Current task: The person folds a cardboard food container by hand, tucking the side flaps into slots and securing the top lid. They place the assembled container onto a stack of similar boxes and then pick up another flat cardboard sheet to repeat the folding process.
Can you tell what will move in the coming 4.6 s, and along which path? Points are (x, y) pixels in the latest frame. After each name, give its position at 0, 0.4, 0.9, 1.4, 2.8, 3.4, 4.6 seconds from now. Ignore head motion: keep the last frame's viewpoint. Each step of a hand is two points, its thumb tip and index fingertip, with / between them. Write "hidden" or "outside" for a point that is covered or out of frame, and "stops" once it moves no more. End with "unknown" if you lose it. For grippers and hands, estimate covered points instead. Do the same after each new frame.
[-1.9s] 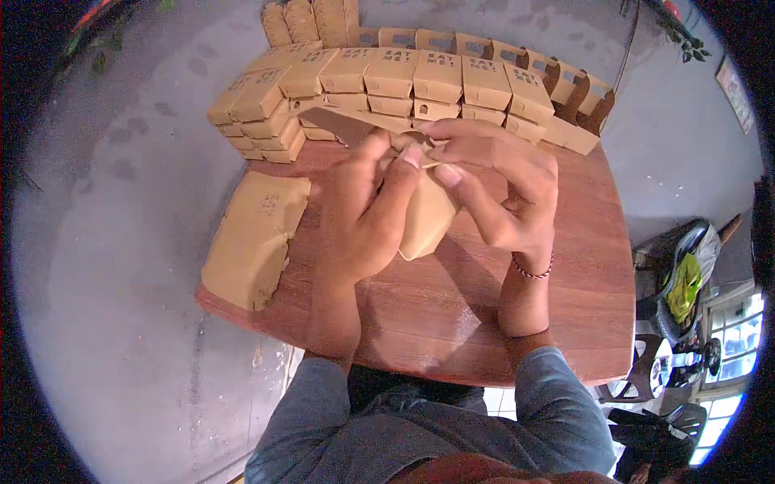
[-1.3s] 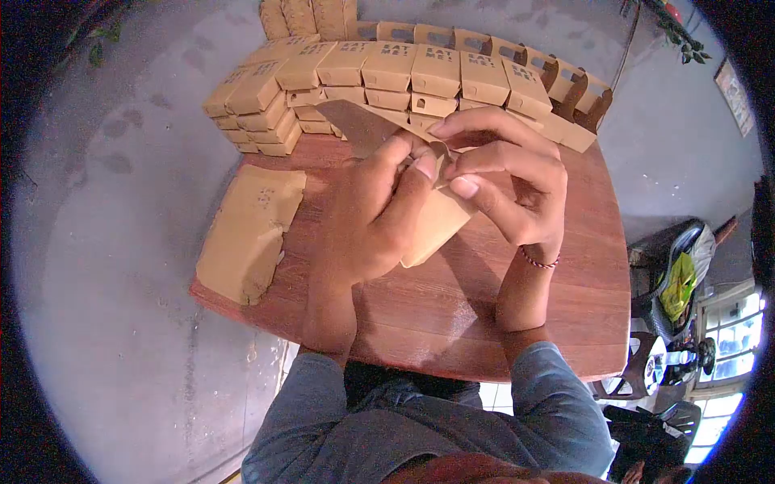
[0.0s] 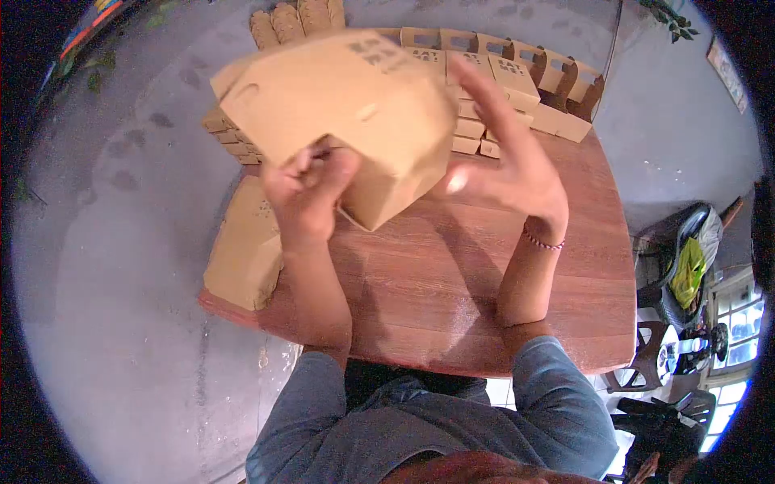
brown cardboard food box: (351, 115) (368, 122) (415, 104) (404, 144) (417, 141) (426, 140) (390, 145)
left hand: (358, 157)/(335, 142) (272, 148)/(268, 129) (385, 131)/(368, 87) (362, 124)/(370, 112) (376, 153)/(378, 145) (391, 130)/(401, 90) (342, 123)/(313, 114)
right hand: (437, 195)/(452, 68) (462, 151)/(449, 119) (422, 146)/(425, 129) (399, 137)/(396, 123) (405, 134)/(397, 121) (407, 118)/(411, 102) (391, 155)/(393, 144)

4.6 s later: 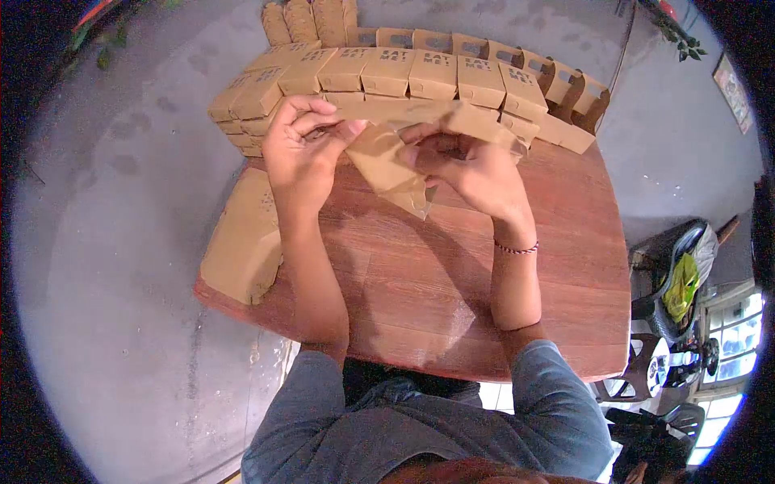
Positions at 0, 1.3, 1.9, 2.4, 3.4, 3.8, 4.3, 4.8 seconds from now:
brown cardboard food box: (406, 145) (429, 118) (440, 108) (449, 111) (439, 101) (427, 109) (415, 118) (436, 102)
left hand: (359, 120)/(330, 109) (403, 136)/(400, 126) (408, 150)/(394, 136) (418, 161)/(398, 150) (403, 163)/(397, 149) (395, 166)/(395, 152) (401, 165)/(353, 58) (399, 140)/(357, 53)
right hand: (407, 155)/(409, 144) (431, 126)/(431, 128) (427, 154)/(429, 146) (431, 170)/(435, 157) (424, 161)/(434, 135) (427, 161)/(429, 139) (401, 176)/(399, 144) (427, 144)/(423, 117)

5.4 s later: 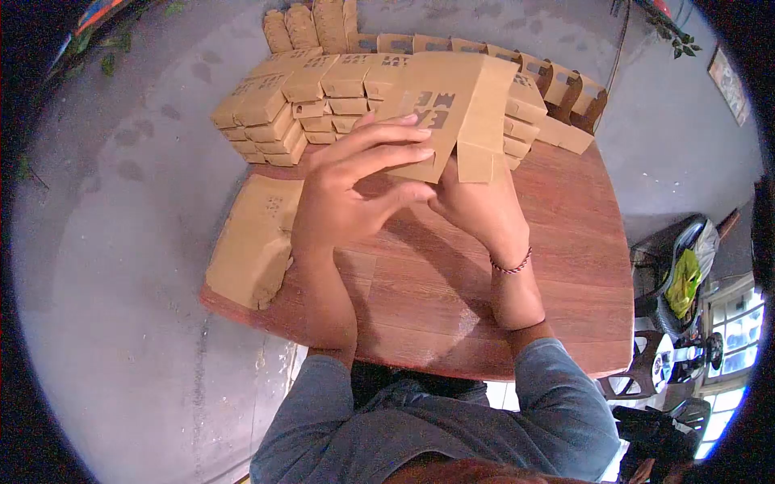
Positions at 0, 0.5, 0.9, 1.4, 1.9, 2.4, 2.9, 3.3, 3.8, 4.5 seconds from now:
brown cardboard food box: (446, 115) (393, 161) (397, 168) (394, 147) (432, 143) (435, 148) (433, 150) (413, 163) (415, 163) (400, 180)
left hand: (416, 169)/(426, 153) (351, 114)/(349, 118) (385, 138)/(387, 131) (375, 130)/(373, 124) (389, 139)/(385, 136) (397, 129)/(384, 123) (398, 133)/(386, 131) (388, 136)/(376, 135) (408, 138)/(387, 131) (390, 149)/(348, 107)
right hand: (435, 179)/(434, 158) (464, 116)/(435, 158) (470, 95)/(444, 143) (462, 115)/(451, 131) (418, 142)/(425, 139) (418, 149)/(423, 143) (420, 144)/(424, 140) (416, 147)/(416, 140) (413, 148)/(414, 142) (398, 154)/(395, 149)

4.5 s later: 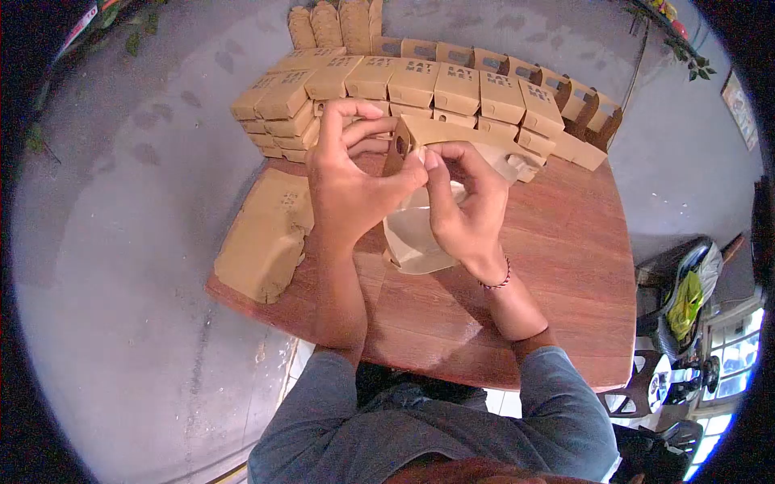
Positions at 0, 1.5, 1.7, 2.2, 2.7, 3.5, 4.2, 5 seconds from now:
brown cardboard food box: (426, 184) (375, 170) (389, 176) (422, 174) (419, 188) (420, 188) (426, 179) (407, 182)
left hand: (420, 154)/(381, 109) (302, 113)/(297, 94) (323, 122)/(312, 100) (410, 127)/(405, 99) (426, 154)/(420, 123) (429, 154)/(424, 120) (429, 163)/(422, 126) (372, 159)/(342, 114)
right hand: (426, 159)/(423, 154) (461, 128)/(473, 124) (479, 129)/(484, 126) (469, 146)/(475, 144) (457, 155)/(463, 154) (451, 156)/(460, 158) (442, 144)/(462, 125) (477, 127)/(477, 118)

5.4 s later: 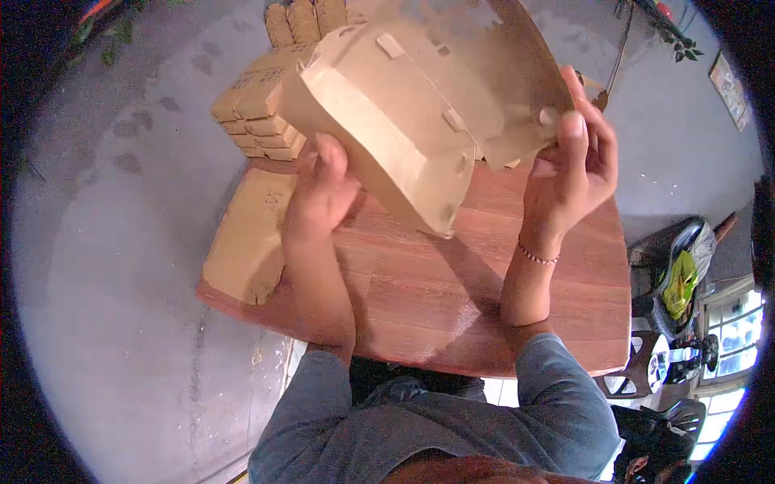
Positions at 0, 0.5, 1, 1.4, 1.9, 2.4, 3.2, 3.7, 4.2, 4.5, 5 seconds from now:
brown cardboard food box: (424, 103) (386, 103) (376, 106) (363, 105) (354, 105) (321, 92) (597, 110) (557, 145) (541, 148) (537, 148) (537, 156)
left hand: (281, 150)/(316, 97) (255, 179)/(335, 101) (303, 187)/(347, 146) (331, 151)/(357, 145) (256, 137)/(304, 106) (322, 173)/(368, 89) (413, 141)/(396, 95) (443, 202)/(416, 129) (434, 219)/(408, 149) (436, 249)/(412, 161) (260, 295)/(230, 258)
right hand: (569, 109)/(574, 90) (471, 233)/(526, 178) (447, 198)/(493, 170) (411, 213)/(435, 192) (406, 206)/(429, 187) (382, 215)/(381, 192) (599, 120)/(621, 97) (575, 158)/(568, 169) (543, 151)/(556, 157) (541, 151)/(546, 150) (556, 153)/(558, 154)

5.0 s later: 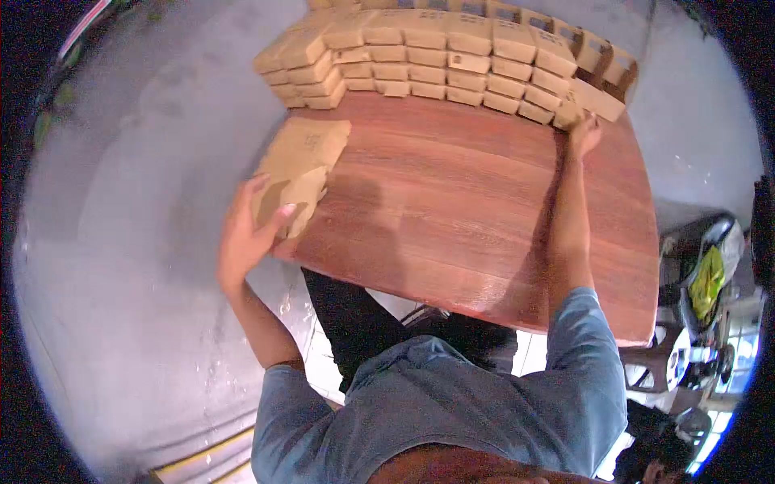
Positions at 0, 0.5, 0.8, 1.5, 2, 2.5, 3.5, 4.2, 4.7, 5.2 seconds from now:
flat printed cardboard sheet: (297, 169) (297, 169) (278, 180) (287, 179) (264, 140) (430, 211) (430, 215) (436, 222) (474, 245) (474, 245)
flat printed cardboard sheet: hidden hidden hidden hidden (293, 180) (293, 180) (290, 176) (350, 165) (412, 210) (418, 217)
left hand: (291, 211)/(266, 177) (294, 236)/(285, 204) (286, 232)/(281, 204) (290, 227)/(288, 212) (225, 140)/(223, 140) (484, 287)/(483, 278) (296, 231)/(286, 209) (364, 232)/(370, 226) (449, 295)/(451, 286) (301, 222)/(280, 197)
right hand: (587, 110)/(590, 113) (596, 125)/(587, 121) (599, 131)/(591, 131) (592, 132)/(589, 133) (595, 134)/(589, 136) (509, 111)/(512, 100) (425, 214)/(420, 178) (463, 147)/(452, 142) (449, 164)/(452, 137) (431, 202)/(430, 172)

